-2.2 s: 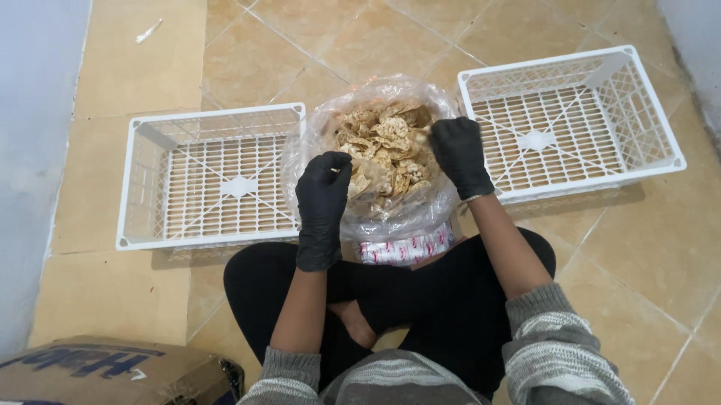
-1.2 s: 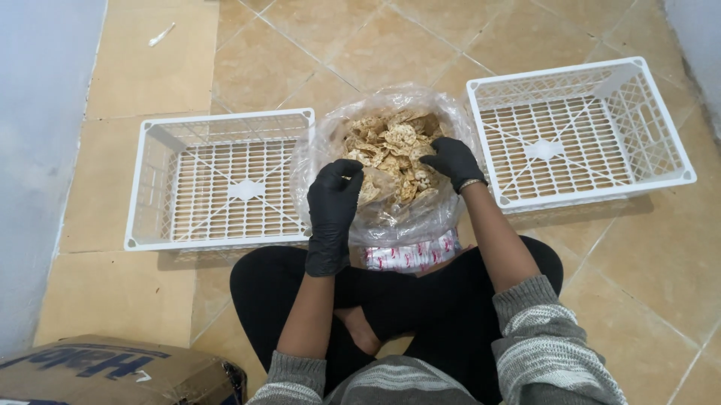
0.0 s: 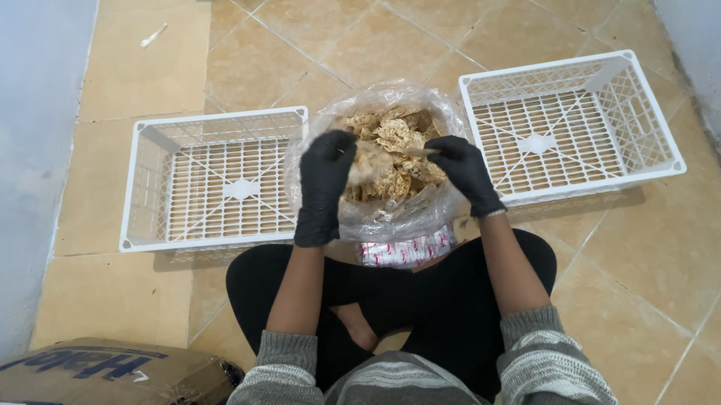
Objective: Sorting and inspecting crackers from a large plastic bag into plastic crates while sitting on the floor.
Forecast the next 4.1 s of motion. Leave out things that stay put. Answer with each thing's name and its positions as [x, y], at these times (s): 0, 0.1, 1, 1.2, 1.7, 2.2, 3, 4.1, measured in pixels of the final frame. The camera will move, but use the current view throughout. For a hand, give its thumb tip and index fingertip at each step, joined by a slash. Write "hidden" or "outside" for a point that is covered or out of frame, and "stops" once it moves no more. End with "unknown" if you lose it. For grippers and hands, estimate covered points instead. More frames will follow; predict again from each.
small clear plastic bag of crackers: [366, 164] [378, 173] [383, 205] [385, 205] [381, 197] [376, 211] [377, 190] [376, 211]
left hand: [355, 144]/[353, 137] [367, 155]/[366, 148] [382, 186]/[379, 179] [384, 187]/[380, 183] [395, 200]/[393, 192] [360, 222]/[361, 211] [379, 206]/[366, 171] [360, 242]/[351, 211]
right hand: [423, 157]/[425, 144] [426, 164]/[427, 153] [399, 203]/[387, 195] [396, 195]/[385, 189] [386, 190]/[386, 186] [383, 197]/[395, 196] [373, 180]/[375, 175] [442, 183]/[447, 181]

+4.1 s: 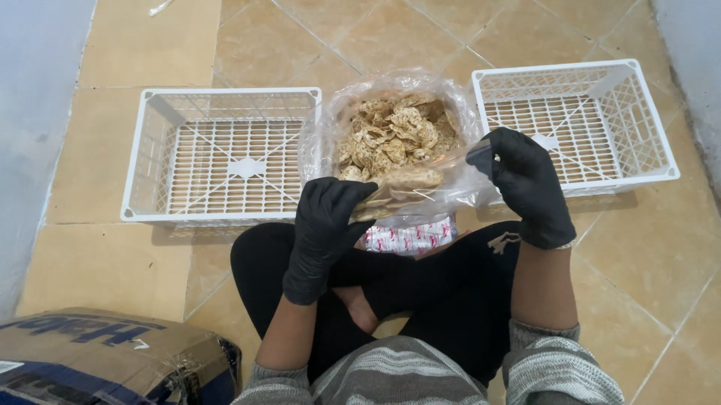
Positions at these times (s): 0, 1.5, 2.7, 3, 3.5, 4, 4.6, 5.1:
small clear plastic bag of crackers: [400, 187] [370, 180] [328, 176] [332, 178] [334, 177] [283, 184] [285, 183] [289, 182]
left hand: [380, 218]/[375, 185] [326, 170]/[371, 154] [286, 170]/[308, 151] [289, 169]/[311, 150] [297, 170]/[312, 156] [240, 184]/[264, 159] [244, 181]/[266, 159] [249, 177]/[271, 157]
right hand: [468, 162]/[473, 160] [400, 177]/[399, 170] [408, 208]/[401, 194] [365, 220]/[361, 196] [347, 213]/[350, 171] [415, 160]/[412, 149] [345, 169]/[346, 162] [435, 133]/[437, 127]

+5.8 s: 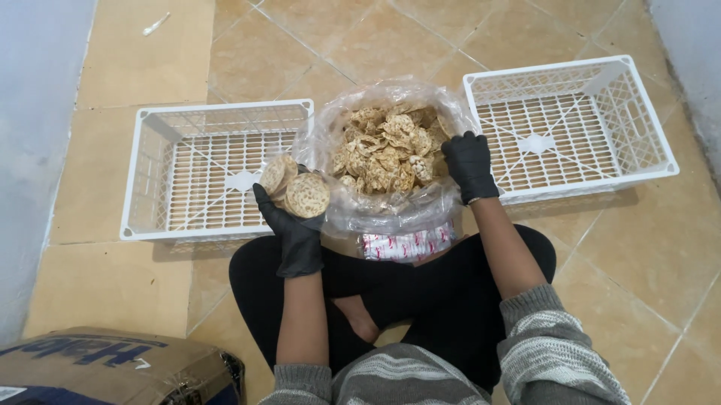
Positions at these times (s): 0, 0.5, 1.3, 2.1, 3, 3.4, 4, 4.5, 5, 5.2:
small clear plastic bag of crackers: [297, 189] [310, 184] [335, 197] [333, 188] [334, 195] [336, 192] [355, 193] [382, 200] [424, 208] [433, 208]
round golden cracker: [442, 161] [407, 203] [357, 200] hidden hidden hidden hidden hidden hidden hidden
left hand: [255, 186]/[281, 168] [263, 182]/[287, 161] [293, 191]/[310, 175] [303, 182]/[319, 169] [304, 182]/[320, 168] [306, 179]/[320, 168] [301, 182]/[316, 169] [305, 190]/[310, 178] [399, 205]/[391, 176] [394, 212]/[392, 201]
right hand: [446, 153]/[448, 152] [419, 195]/[427, 185] [374, 209]/[386, 194] [384, 209]/[378, 193] [380, 212]/[381, 176] [396, 195]/[390, 181] [392, 197]/[391, 182] [414, 179]/[401, 169] [428, 179]/[421, 170] [441, 176]/[428, 170]

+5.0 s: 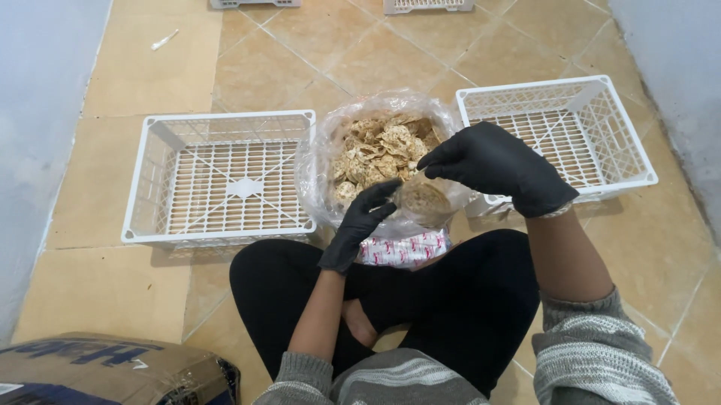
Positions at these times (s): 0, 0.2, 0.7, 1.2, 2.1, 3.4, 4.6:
small clear plastic bag of crackers: [422, 200] [430, 204] [474, 169] [511, 140] [491, 126] [482, 119] [494, 115]
left hand: [398, 205]/[390, 178] [392, 212]/[390, 201] [360, 207]/[364, 200] [272, 228]/[239, 205] [213, 223]/[226, 199] stops
right hand: [426, 173]/[420, 166] [438, 170]/[426, 165] [501, 135]/[492, 134] [539, 111]/[530, 111] [517, 97]/[517, 94] [497, 105]/[506, 91] [520, 94]/[512, 91]

